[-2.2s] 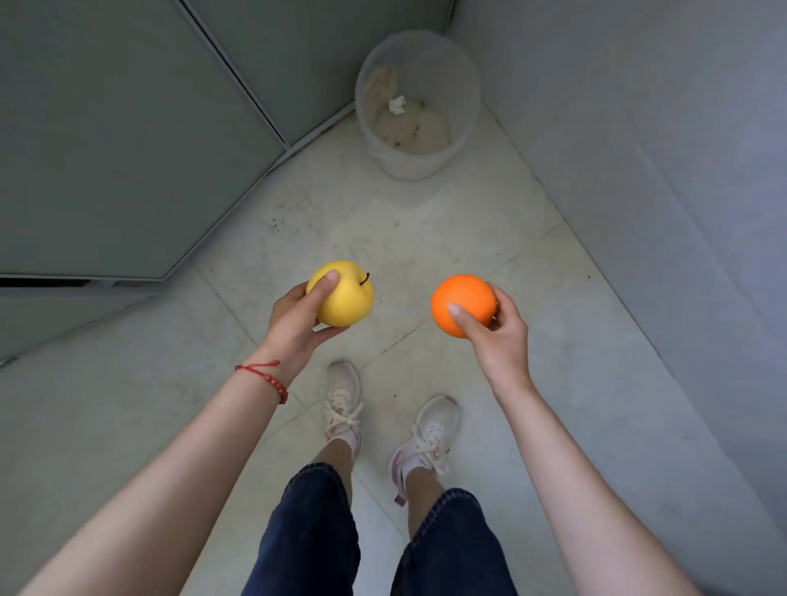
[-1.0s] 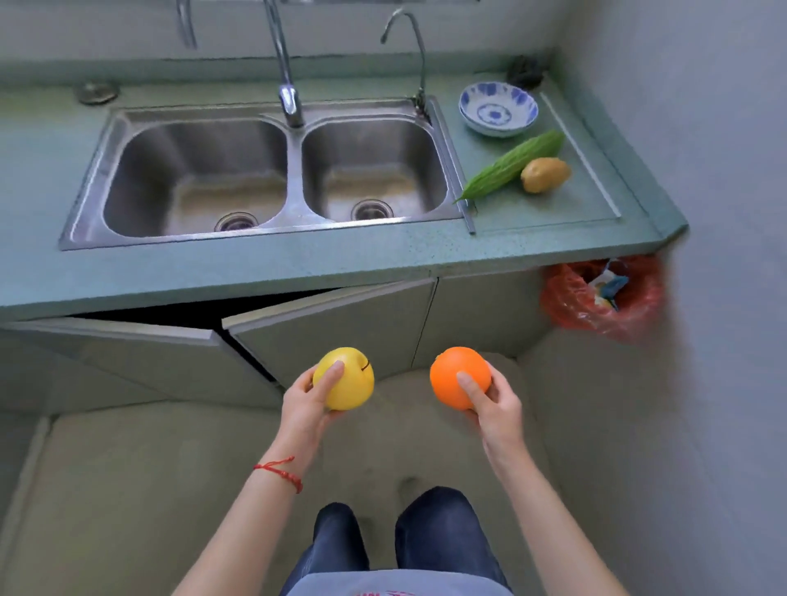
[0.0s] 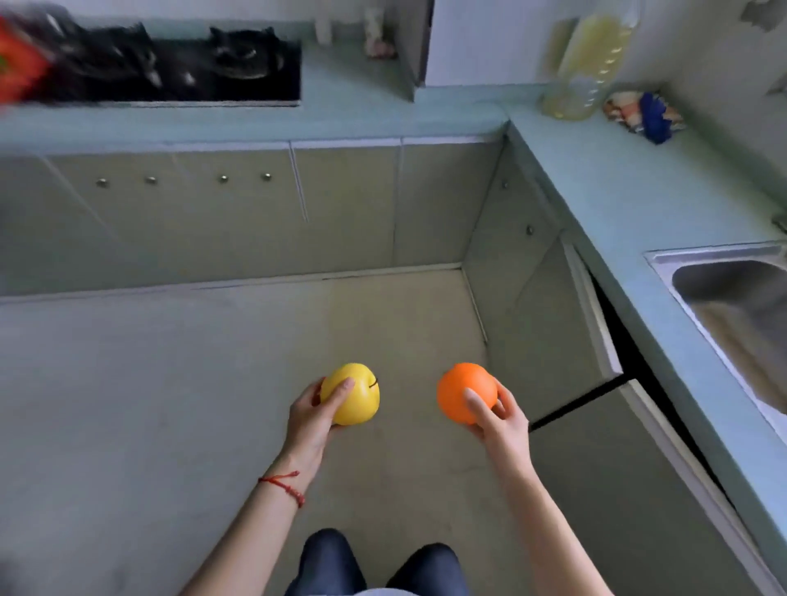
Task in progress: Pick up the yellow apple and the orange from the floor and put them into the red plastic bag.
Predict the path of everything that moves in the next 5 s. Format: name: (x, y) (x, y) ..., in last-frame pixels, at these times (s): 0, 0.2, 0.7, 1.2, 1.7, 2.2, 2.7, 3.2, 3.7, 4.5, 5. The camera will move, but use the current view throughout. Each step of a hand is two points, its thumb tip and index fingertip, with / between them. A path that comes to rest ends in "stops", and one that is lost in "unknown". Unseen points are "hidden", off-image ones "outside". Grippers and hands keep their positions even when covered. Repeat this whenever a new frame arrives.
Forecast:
yellow apple: (350, 394) (249, 397) (85, 445) (40, 406) outside outside outside outside outside outside outside
orange: (467, 393) (371, 368) (210, 360) (159, 326) (60, 259) (3, 195) outside outside (1, 76) (24, 98) (13, 87)
left hand: (347, 381)/(346, 378) (238, 383)/(237, 378) (57, 431)/(55, 435) (8, 392)/(7, 400) outside outside outside outside outside outside outside
right hand: (464, 393)/(476, 375) (356, 369)/(369, 349) (177, 359)/(190, 337) (124, 317)/(132, 299) (8, 240)/(28, 230) outside outside outside outside outside/(15, 67) outside/(1, 51)

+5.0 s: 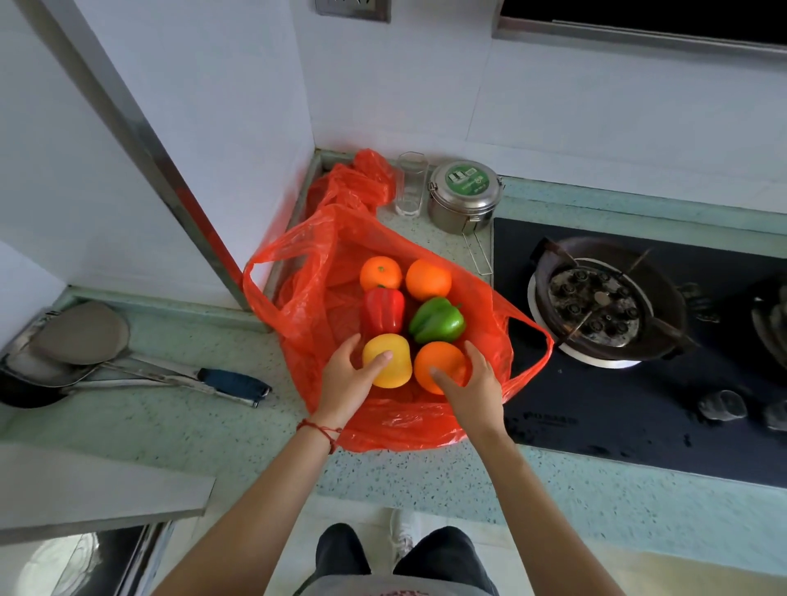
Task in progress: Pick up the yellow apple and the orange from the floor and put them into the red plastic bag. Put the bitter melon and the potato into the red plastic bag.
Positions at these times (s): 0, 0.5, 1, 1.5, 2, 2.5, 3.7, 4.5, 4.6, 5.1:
left hand: (394, 350)/(361, 333) (410, 439)/(389, 389) outside/(522, 519) outside outside outside unknown
right hand: (431, 364)/(467, 336) (457, 455)/(490, 422) outside outside outside unknown

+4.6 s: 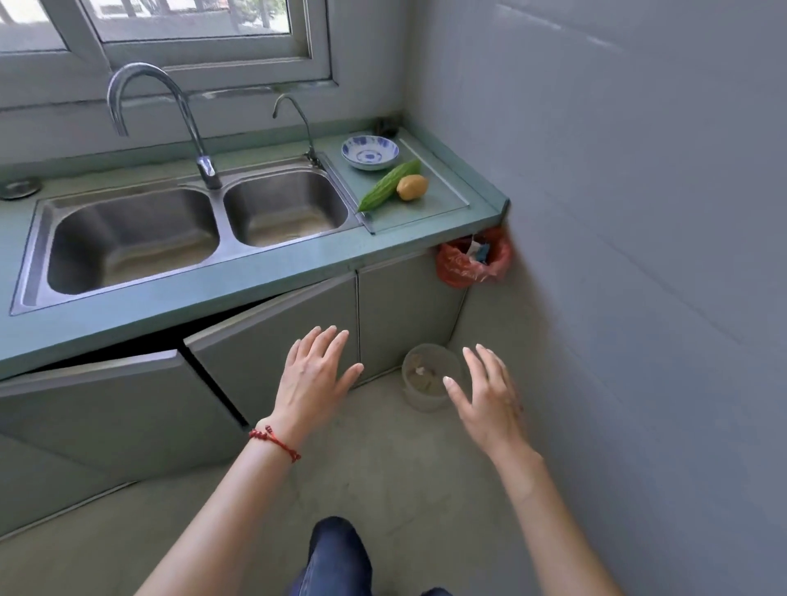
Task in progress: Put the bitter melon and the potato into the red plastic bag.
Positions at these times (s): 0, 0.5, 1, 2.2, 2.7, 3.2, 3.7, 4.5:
green bitter melon: (389, 186) (389, 186) (389, 186) (377, 177) (356, 177) (317, 191) (237, 228) (104, 402)
potato: (412, 187) (412, 187) (412, 187) (412, 185) (402, 186) (359, 186) (289, 211) (121, 331)
left hand: (360, 363)/(341, 337) (358, 232)/(348, 214) (374, 195)/(366, 183) (381, 178)/(376, 180) (357, 180)/(356, 180) (319, 194)/(315, 196) (241, 234)/(234, 234) (122, 407)/(111, 401)
right hand: (448, 379)/(464, 364) (415, 243)/(432, 228) (413, 205)/(426, 196) (414, 173)/(423, 188) (394, 174)/(409, 181) (352, 175)/(362, 183) (284, 205)/(287, 203) (119, 321)/(102, 330)

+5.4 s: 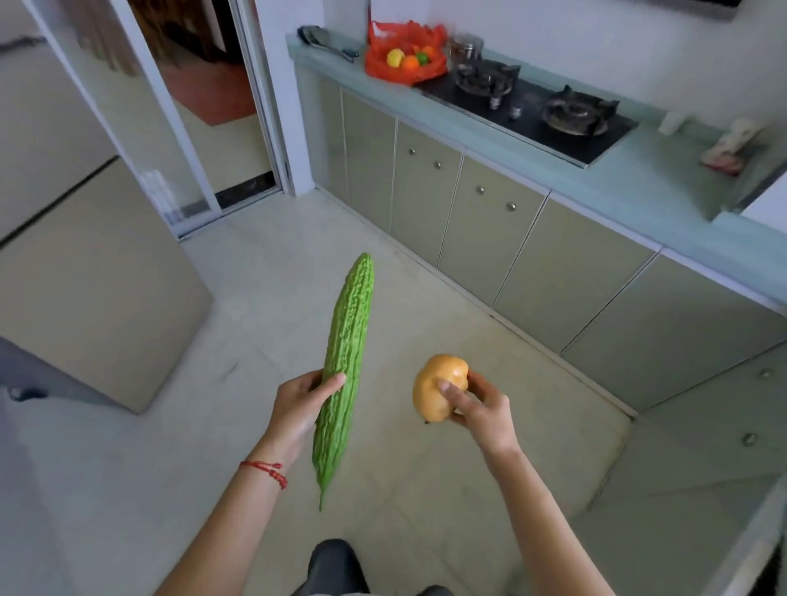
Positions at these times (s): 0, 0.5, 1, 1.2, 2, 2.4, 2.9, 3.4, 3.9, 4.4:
green bitter melon: (344, 370) (311, 282) (344, 178) (346, 154) (343, 77) (359, 54) (376, 38) (387, 46) stops
potato: (440, 387) (391, 293) (405, 180) (402, 151) (382, 77) (394, 57) (407, 44) stops
left hand: (346, 373)/(348, 379) (313, 284)/(314, 288) (344, 179)/(344, 179) (346, 154)/(347, 155) (343, 75)/(343, 81) (359, 51)/(359, 57) (378, 34)/(376, 41) (391, 43)/(384, 48) (396, 51)/(388, 48) (392, 41)/(390, 48)
right hand: (439, 384)/(447, 370) (390, 286)/(399, 285) (404, 172)/(411, 174) (402, 145)/(407, 144) (382, 71)/(387, 75) (395, 49)/(400, 56) (407, 35)/(416, 45) (410, 35)/(418, 44) stops

